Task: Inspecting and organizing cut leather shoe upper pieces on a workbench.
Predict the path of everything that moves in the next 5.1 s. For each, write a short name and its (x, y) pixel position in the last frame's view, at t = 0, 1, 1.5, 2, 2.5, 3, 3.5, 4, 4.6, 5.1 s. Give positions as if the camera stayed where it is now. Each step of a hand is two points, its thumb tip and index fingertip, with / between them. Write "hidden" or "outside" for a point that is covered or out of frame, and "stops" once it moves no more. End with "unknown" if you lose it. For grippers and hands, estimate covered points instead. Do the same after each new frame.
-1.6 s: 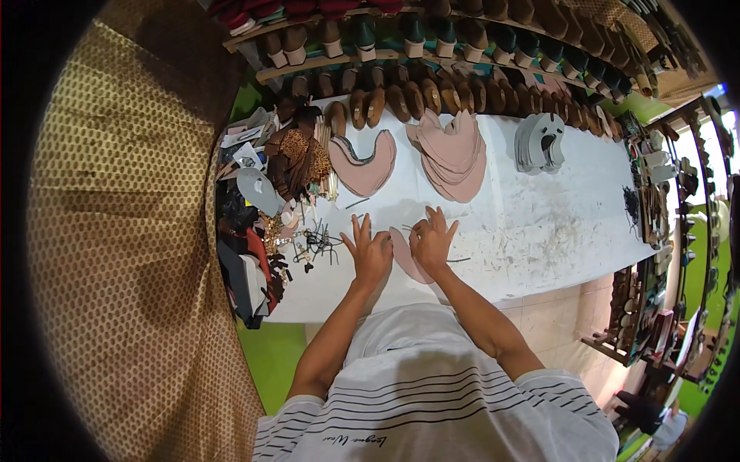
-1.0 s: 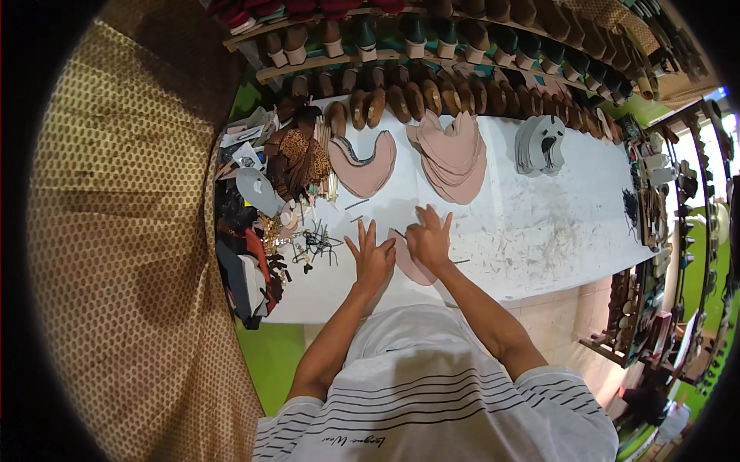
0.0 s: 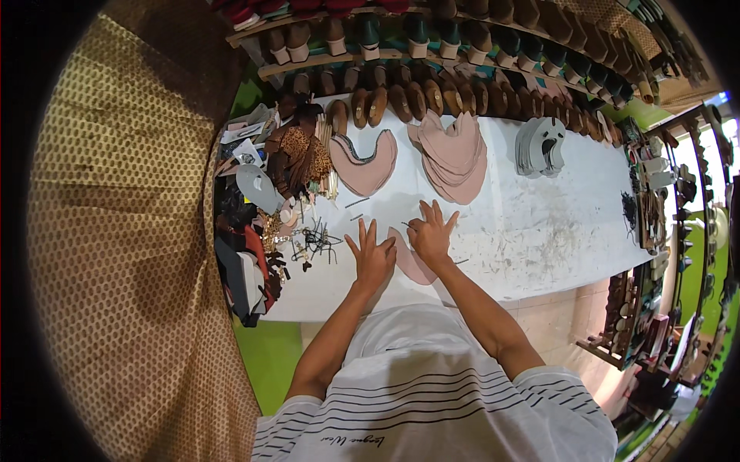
thin black reinforcing strip: (410, 226) (396, 230) (396, 231) (398, 231) (406, 233) (404, 236) stops
right hand: (412, 230)/(413, 228) (397, 231)/(399, 229) (398, 232)/(400, 229) (400, 232)/(401, 231) (411, 236)/(413, 236) (409, 239)/(411, 238) (409, 239)/(410, 237) (408, 241)/(410, 237) (406, 240)/(409, 238) (406, 247)/(407, 241)

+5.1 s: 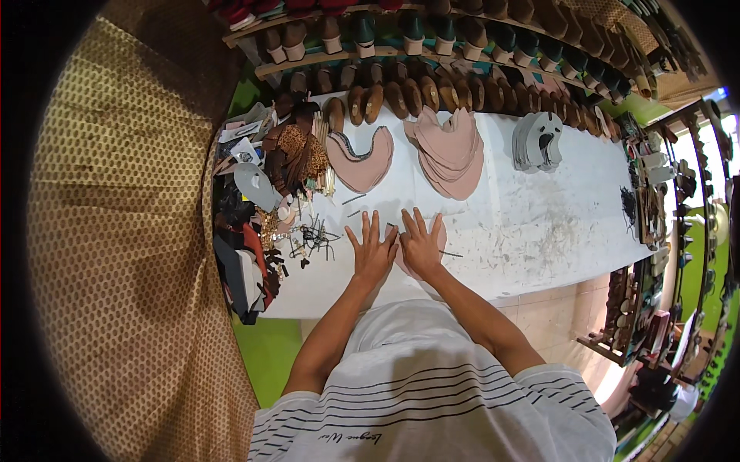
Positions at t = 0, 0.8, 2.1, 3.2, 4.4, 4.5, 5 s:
thin black reinforcing strip: (398, 230) (409, 242) (405, 241) (414, 248) stops
left hand: (396, 244)/(397, 227) (393, 247)/(401, 232) (394, 248)/(400, 232) (395, 260)/(404, 242) (395, 260)/(401, 243) stops
right hand: (404, 243)/(405, 237) (416, 245)/(419, 247) (409, 250)/(411, 246) (420, 258)/(421, 256) stops

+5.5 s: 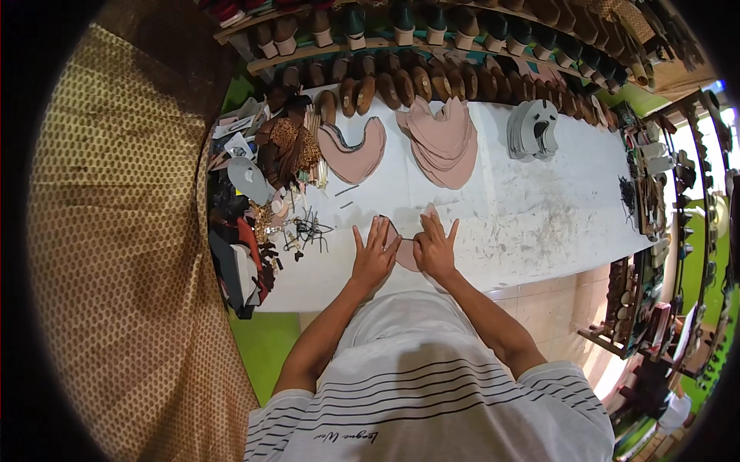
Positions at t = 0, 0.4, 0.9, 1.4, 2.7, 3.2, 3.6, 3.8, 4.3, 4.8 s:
thin black reinforcing strip: (409, 239) (410, 240) (411, 240) (411, 239) (424, 240) (425, 235) stops
left hand: (395, 250)/(400, 236) (395, 249)/(399, 235) (397, 253)/(405, 239) (398, 253)/(405, 239) (401, 258)/(412, 240) (402, 259)/(413, 239) (403, 258)/(413, 239) (405, 256)/(412, 239) (407, 254)/(415, 237) (407, 258)/(419, 239)
right hand: (417, 242)/(420, 243) (416, 244)/(418, 243) (416, 244)/(418, 242) (417, 243)/(418, 241) (449, 244)/(450, 243) (454, 226)/(455, 225) (451, 223)/(452, 222) (451, 221)/(451, 220) (452, 220)/(453, 219) (445, 213)/(446, 212)

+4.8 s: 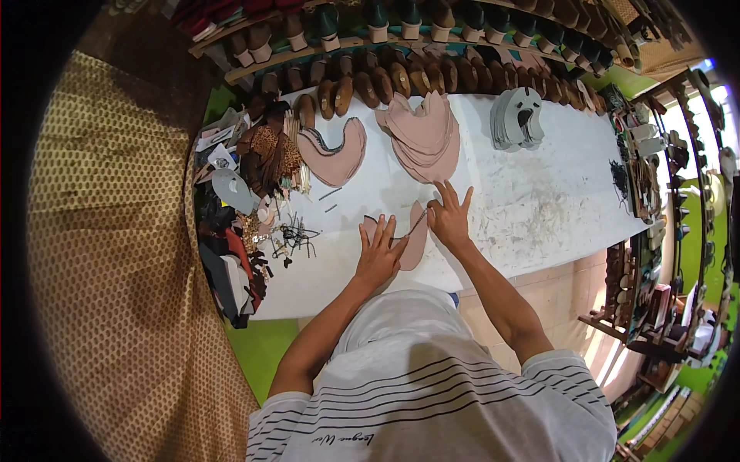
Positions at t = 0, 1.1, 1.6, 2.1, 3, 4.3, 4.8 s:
right hand: (432, 209)/(433, 209) (440, 214)/(441, 213) (426, 228)/(425, 227) (419, 223)/(416, 210) (419, 224)/(419, 215) (416, 220)/(422, 213) (423, 218)/(424, 217)

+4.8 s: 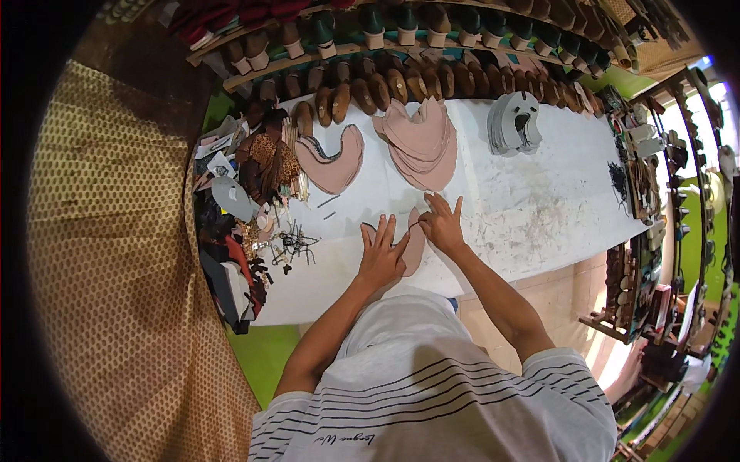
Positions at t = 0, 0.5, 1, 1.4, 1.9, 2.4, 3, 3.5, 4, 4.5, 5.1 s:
thin black reinforcing strip: (412, 226) (411, 227) (410, 223) (409, 220) (410, 219) (410, 218) (413, 213) (410, 212) (408, 213) (405, 241) (405, 241)
left hand: (400, 257)/(409, 234) (399, 258)/(408, 234) (402, 251)/(409, 228) (403, 249)/(408, 226) (402, 247)/(408, 225) (402, 242)/(409, 221) (402, 241)/(409, 221) (401, 240)/(409, 221) (401, 239)/(409, 220) (400, 240)/(407, 220) (370, 247)/(355, 235)
right hand: (421, 224)/(422, 222) (413, 217)/(415, 216) (412, 217)/(414, 216) (412, 218)/(415, 216) (412, 214)/(414, 214) (412, 216)/(415, 216) (419, 207)/(419, 203) (417, 205)/(418, 206) (417, 206)/(420, 206) (421, 222)/(413, 211) (423, 232)/(430, 222)

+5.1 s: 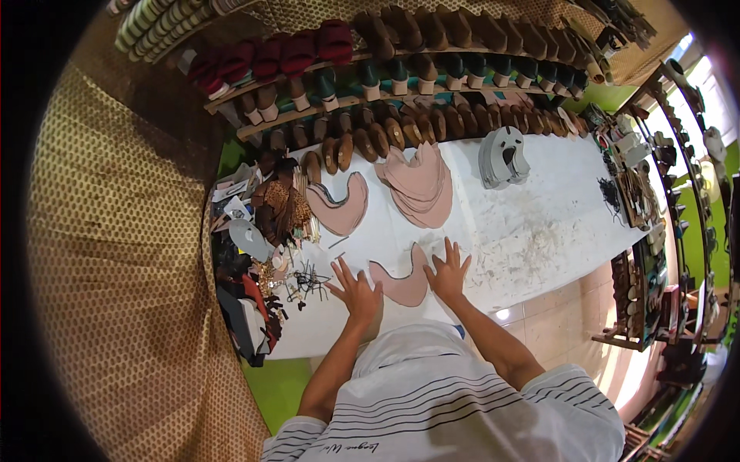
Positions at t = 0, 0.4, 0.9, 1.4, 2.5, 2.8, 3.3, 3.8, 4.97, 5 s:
pink U-shaped leather shoe upper: (406, 291) (402, 292) (389, 278) (332, 215) (340, 216) stops
thin black reinforcing strip: (402, 277) (393, 280) (374, 260) (320, 194) (336, 199) stops
pink U-shaped leather shoe upper: (417, 181) (417, 181) (417, 181) (417, 181) (417, 181) (413, 181) (413, 159) (415, 110) (383, 255) (384, 264)
left hand: (378, 284)/(363, 274) (378, 282)/(371, 279) (367, 272)/(363, 274) (313, 211)/(308, 211) (418, 218)/(417, 204) (423, 227)/(417, 207) (425, 227)/(415, 209) (420, 224)/(409, 212) (372, 267)/(377, 260) (377, 276)/(381, 268)
right hand: (426, 267)/(433, 257) (427, 267)/(430, 265) (424, 261)/(428, 260) (369, 202)/(373, 202) (430, 204)/(427, 197) (425, 205)/(422, 199) (422, 155)/(423, 152) (427, 110)/(428, 105) (406, 257)/(401, 251) (410, 266)/(404, 260)

